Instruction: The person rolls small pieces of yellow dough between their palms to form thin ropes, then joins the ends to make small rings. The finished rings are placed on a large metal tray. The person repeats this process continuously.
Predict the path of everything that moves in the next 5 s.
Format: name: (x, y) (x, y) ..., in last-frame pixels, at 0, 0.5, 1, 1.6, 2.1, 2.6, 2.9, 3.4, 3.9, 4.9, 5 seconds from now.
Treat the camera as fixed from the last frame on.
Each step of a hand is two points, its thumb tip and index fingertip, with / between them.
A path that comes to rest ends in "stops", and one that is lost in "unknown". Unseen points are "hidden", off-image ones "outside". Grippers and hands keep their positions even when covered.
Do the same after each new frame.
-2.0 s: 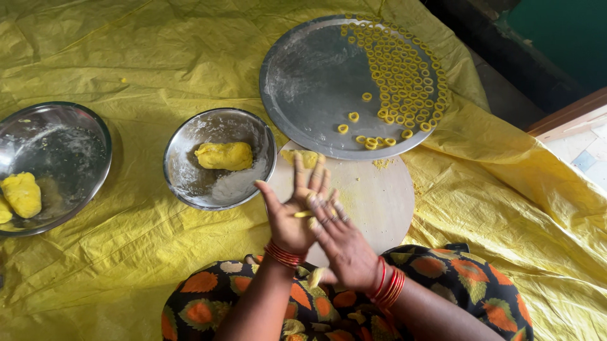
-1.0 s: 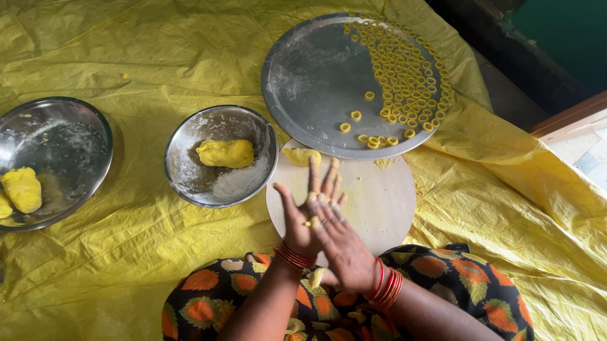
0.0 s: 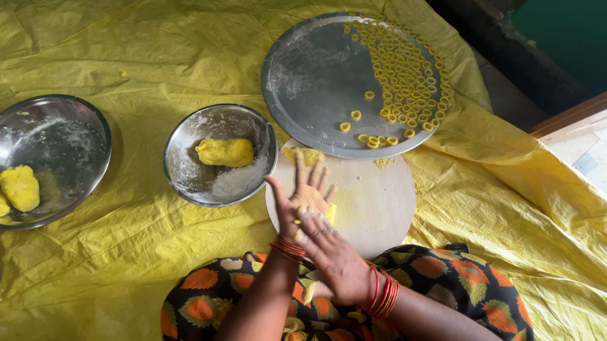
small piece of yellow dough: (300, 222) (321, 216) (314, 218) (300, 219) (295, 217) (304, 225) (343, 201) (356, 187) (365, 188) (353, 200) (353, 200)
left hand: (264, 180)/(300, 149) (294, 188)/(336, 166) (284, 185)/(328, 159) (264, 179)/(309, 149) (257, 178)/(303, 147) (259, 179)/(304, 150) (321, 179)/(347, 181) (337, 194)/(340, 184) (346, 197)/(348, 191) stops
right hand: (307, 294)/(299, 228) (321, 262)/(324, 198) (320, 263)/(318, 201) (306, 277)/(308, 209) (312, 282)/(303, 217) (324, 234)/(321, 219) (360, 202)/(360, 188) (376, 190)/(372, 183) (380, 188)/(377, 178) (363, 199)/(360, 196) (362, 199)/(359, 196)

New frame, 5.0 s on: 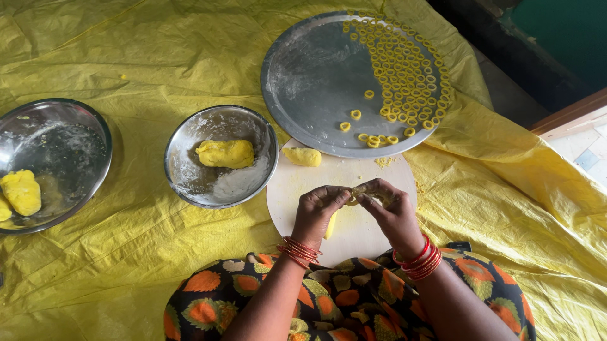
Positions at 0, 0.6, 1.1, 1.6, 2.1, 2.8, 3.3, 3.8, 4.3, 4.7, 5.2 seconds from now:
left hand: (345, 195)/(348, 192) (347, 198)/(349, 196) (347, 197)/(347, 195) (345, 196)/(348, 199) (342, 194)/(345, 196) (337, 190)/(337, 185) (341, 193)/(339, 187) (338, 191)/(338, 184) (344, 195)/(344, 186) (344, 200)/(344, 197) (344, 196)/(346, 193)
right hand: (360, 198)/(357, 195) (360, 196)/(355, 191) (356, 199)/(355, 189) (357, 198)/(353, 188) (356, 197)/(353, 181) (355, 198)/(353, 186) (360, 193)/(355, 183) (361, 191)/(356, 180) (356, 199)/(354, 181) stops

